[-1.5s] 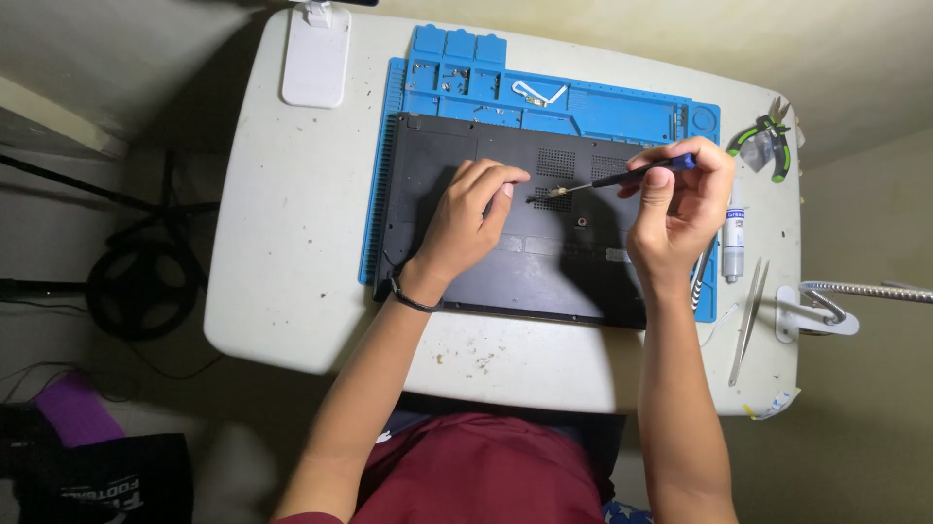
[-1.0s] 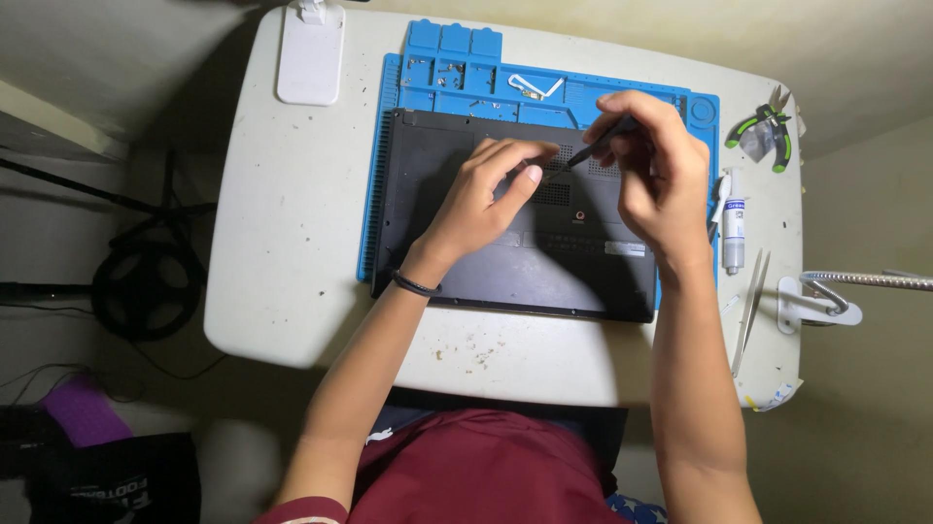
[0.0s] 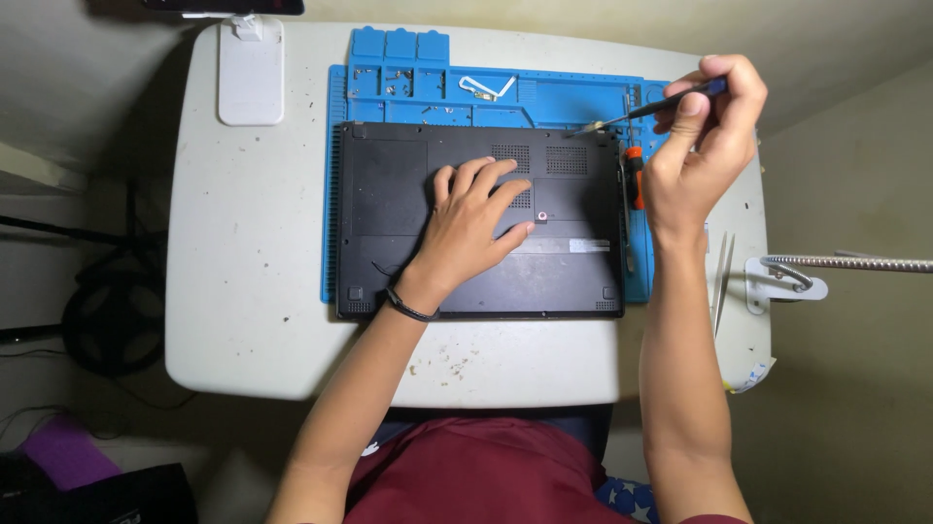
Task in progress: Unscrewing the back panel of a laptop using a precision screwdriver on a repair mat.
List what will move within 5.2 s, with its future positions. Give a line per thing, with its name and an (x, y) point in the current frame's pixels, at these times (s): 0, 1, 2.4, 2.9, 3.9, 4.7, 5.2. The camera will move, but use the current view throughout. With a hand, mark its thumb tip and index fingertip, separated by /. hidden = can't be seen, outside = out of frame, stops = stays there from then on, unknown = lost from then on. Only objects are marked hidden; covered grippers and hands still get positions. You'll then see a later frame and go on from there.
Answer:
black precision screwdriver with blue cap: (650, 109) (524, 160) (513, 157) (520, 145) (531, 157) (548, 166) (561, 167)
left hand: (529, 224)/(526, 189) (474, 188)/(489, 165) (525, 164)/(521, 160) (506, 159)/(521, 150) (513, 163)/(534, 154) (466, 206)/(483, 201) (477, 212)/(481, 200)
right hand: (703, 92)/(706, 67) (555, 130)/(540, 117) (510, 135)/(489, 116) (549, 134)/(503, 100) (572, 156)/(545, 134) (602, 165)/(579, 143) (596, 147)/(607, 140)

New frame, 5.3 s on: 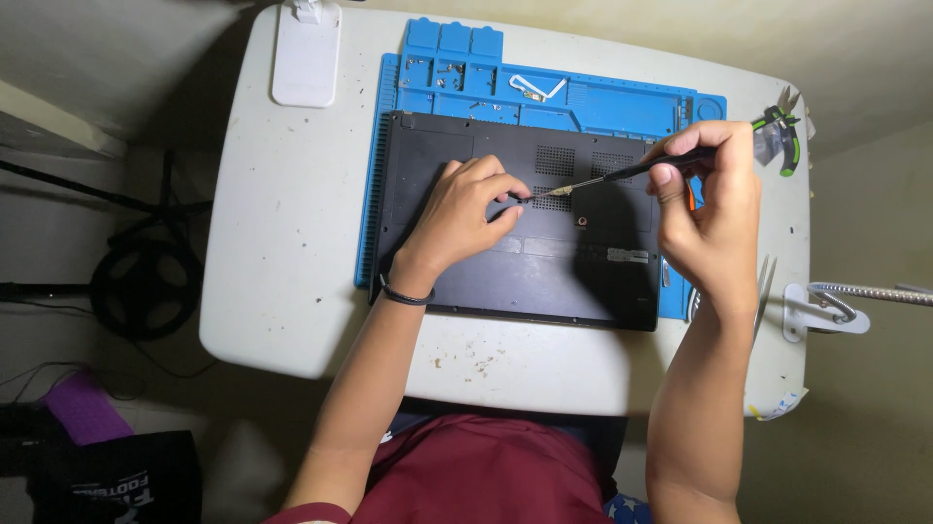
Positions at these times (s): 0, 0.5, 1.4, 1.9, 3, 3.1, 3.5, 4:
black precision screwdriver with blue cap: (621, 175) (623, 172) (559, 117) (493, 93) (478, 82) (475, 77) (586, 92) (665, 174)
left hand: (518, 211)/(523, 201) (513, 176)/(518, 174) (485, 185)/(478, 165) (487, 186)/(477, 161) (485, 187)/(470, 164) (487, 189)/(471, 165) (493, 189)/(474, 168) (544, 225)/(541, 197)
right hand: (661, 156)/(675, 150) (668, 155)/(690, 148) (607, 104)/(615, 107) (523, 78)/(515, 74) (502, 54)/(493, 36) (504, 50)/(485, 35) (620, 52)/(624, 30) (703, 131)/(724, 126)

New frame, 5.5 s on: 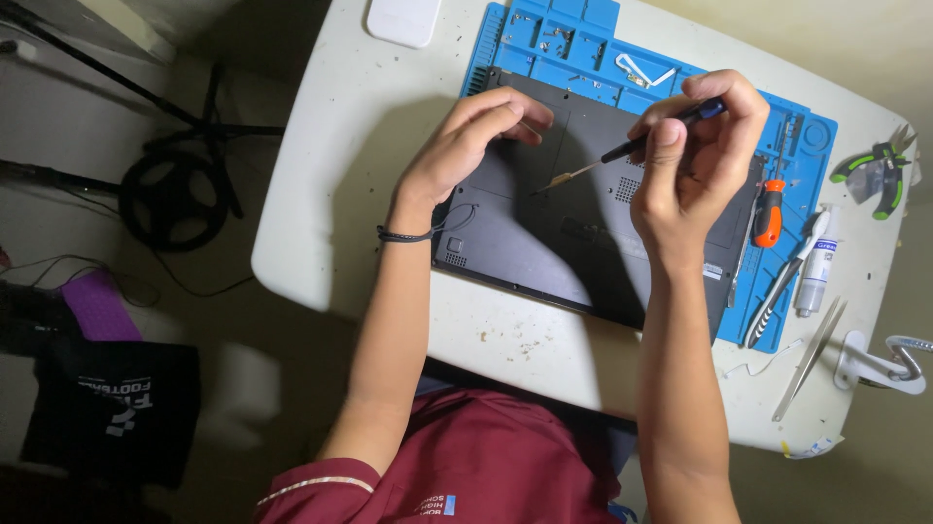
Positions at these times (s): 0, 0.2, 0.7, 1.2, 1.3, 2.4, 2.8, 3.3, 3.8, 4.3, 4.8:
black precision screwdriver with blue cap: (621, 150) (560, 144) (486, 152) (491, 130) (485, 120) (456, 137) (465, 139) (486, 129) (477, 124) (481, 113) (485, 116)
left hand: (521, 108)/(549, 124) (513, 104)/(549, 127) (505, 103)/(501, 132) (483, 125)/(511, 137) (481, 129)/(509, 133) (482, 155)/(461, 146) (497, 149)/(466, 144) (506, 141)/(478, 138) (469, 136)/(487, 125) (472, 123)/(486, 113) (500, 130)/(483, 124)
right hand: (676, 118)/(691, 96) (601, 125)/(613, 98) (556, 140)/(504, 99) (500, 107)/(496, 30) (489, 106)/(492, 30) (455, 131)/(448, 102) (473, 148)/(462, 107) (494, 111)/(484, 86) (487, 98)/(470, 77) (499, 85)/(475, 44) (487, 103)/(478, 43)

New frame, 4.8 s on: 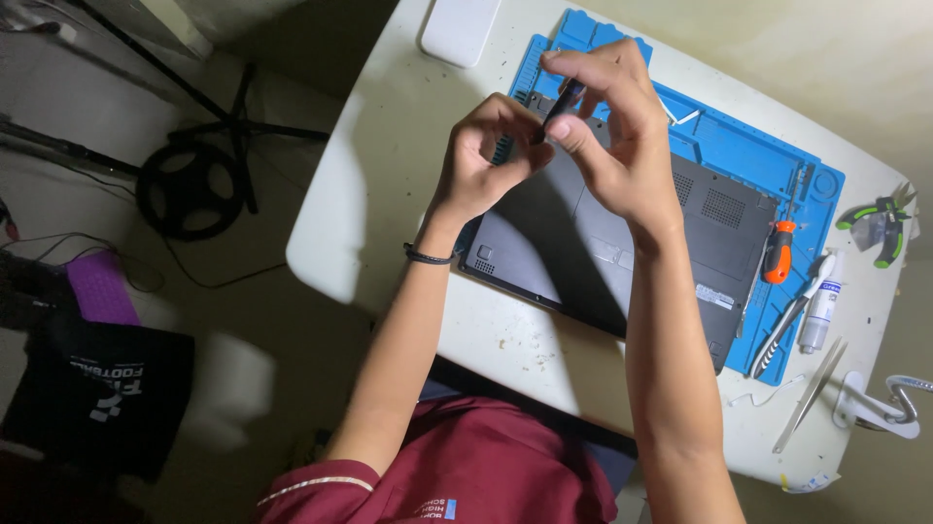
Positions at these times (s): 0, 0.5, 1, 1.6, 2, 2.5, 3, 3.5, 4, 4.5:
black precision screwdriver with blue cap: (541, 132) (548, 138) (695, 146) (725, 210) (733, 225) (710, 251) (805, 245) (883, 288) (859, 286) (855, 289)
left hand: (549, 148)/(534, 141) (529, 138)/(552, 126) (568, 181)/(568, 181) (634, 199)/(647, 193) (665, 225)/(677, 219) (668, 214)/(679, 209) (708, 251)/(706, 245) (739, 286)/(741, 289) (829, 290)/(812, 292) (830, 294)/(809, 292)
right hand: (552, 120)/(547, 67) (568, 104)/(574, 55) (770, 115)/(809, 79) (807, 199)/(832, 187) (789, 220)/(809, 211) (710, 267)/(717, 244) (881, 244)/(910, 222) outside (917, 279)/outside (911, 283)/(925, 268)

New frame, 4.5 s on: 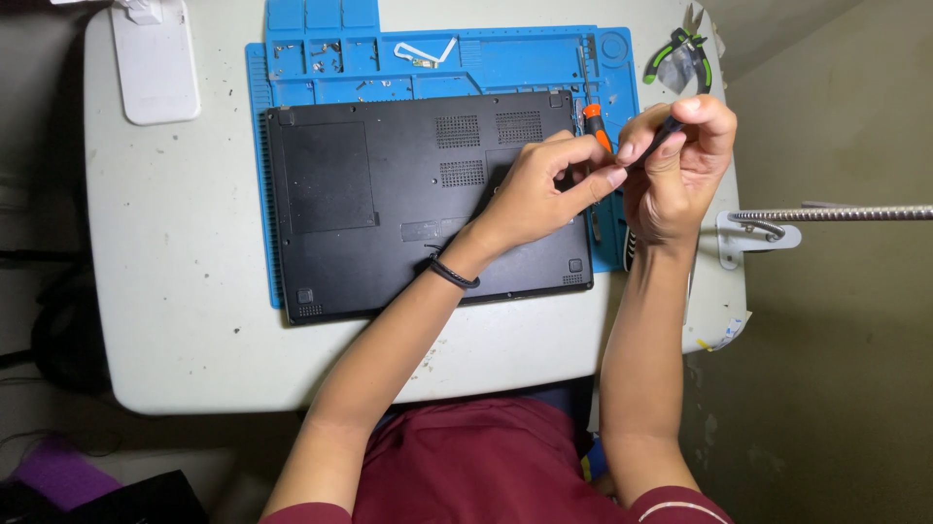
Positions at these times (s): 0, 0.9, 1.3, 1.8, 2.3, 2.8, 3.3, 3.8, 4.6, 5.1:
black precision screwdriver with blue cap: (634, 162) (624, 171) (625, 172) (636, 164) (633, 158) (619, 174) (621, 181) (610, 171) (576, 120) (514, 124)
left hand: (619, 176)/(605, 181) (618, 185)/(589, 190) (622, 182)/(597, 192) (635, 179)/(621, 172) (631, 176)/(627, 153) (620, 187)/(602, 173) (631, 193)/(606, 182) (614, 192)/(597, 175) (446, 186)/(457, 184) (461, 161)/(458, 149)
right hand: (671, 134)/(676, 113) (648, 169)/(636, 155) (652, 158)/(645, 147) (682, 140)/(686, 122) (692, 133)/(674, 99) (645, 160)/(643, 128) (665, 174)/(627, 155) (632, 158)/(624, 119) (658, 74)/(670, 49) (593, 81)/(605, 62)

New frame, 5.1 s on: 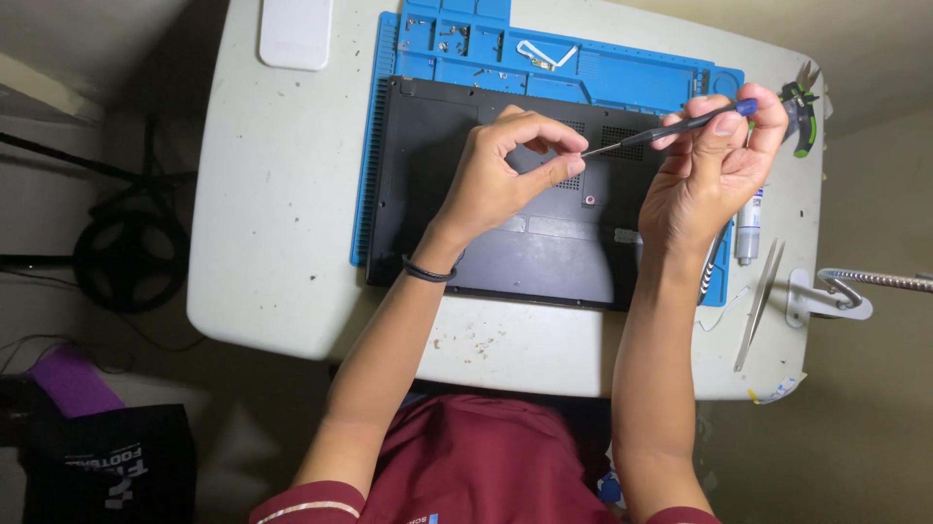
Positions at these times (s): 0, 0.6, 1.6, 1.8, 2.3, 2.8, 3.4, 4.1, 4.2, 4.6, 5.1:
black precision screwdriver with blue cap: (641, 138) (587, 172) (652, 150) (654, 161) (675, 138) (701, 122) (671, 138) (664, 140) (669, 138) (688, 111) (674, 97)
black laptop: (522, 194) (522, 194) (522, 194) (530, 194) (532, 184) (539, 170) (531, 184) (532, 187) (534, 189) (549, 169) (546, 152)
left hand: (582, 162)/(583, 150) (541, 162)/(547, 147) (407, 131)/(394, 109) (415, 137)/(394, 108) (409, 135)/(396, 94) (401, 120)/(397, 82) (396, 136)/(389, 106) (406, 148)/(399, 107) (407, 148)/(400, 108) (408, 125)/(407, 83) (415, 114)/(408, 73)
right hand: (731, 112)/(744, 98) (591, 187)/(584, 168) (691, 157)/(675, 168) (695, 174)/(682, 188) (709, 160)/(691, 175) (732, 144)/(701, 154) (706, 156)/(684, 170) (699, 155)/(682, 175) (704, 156)/(684, 172) (722, 126)/(699, 147) (709, 112)/(692, 132)

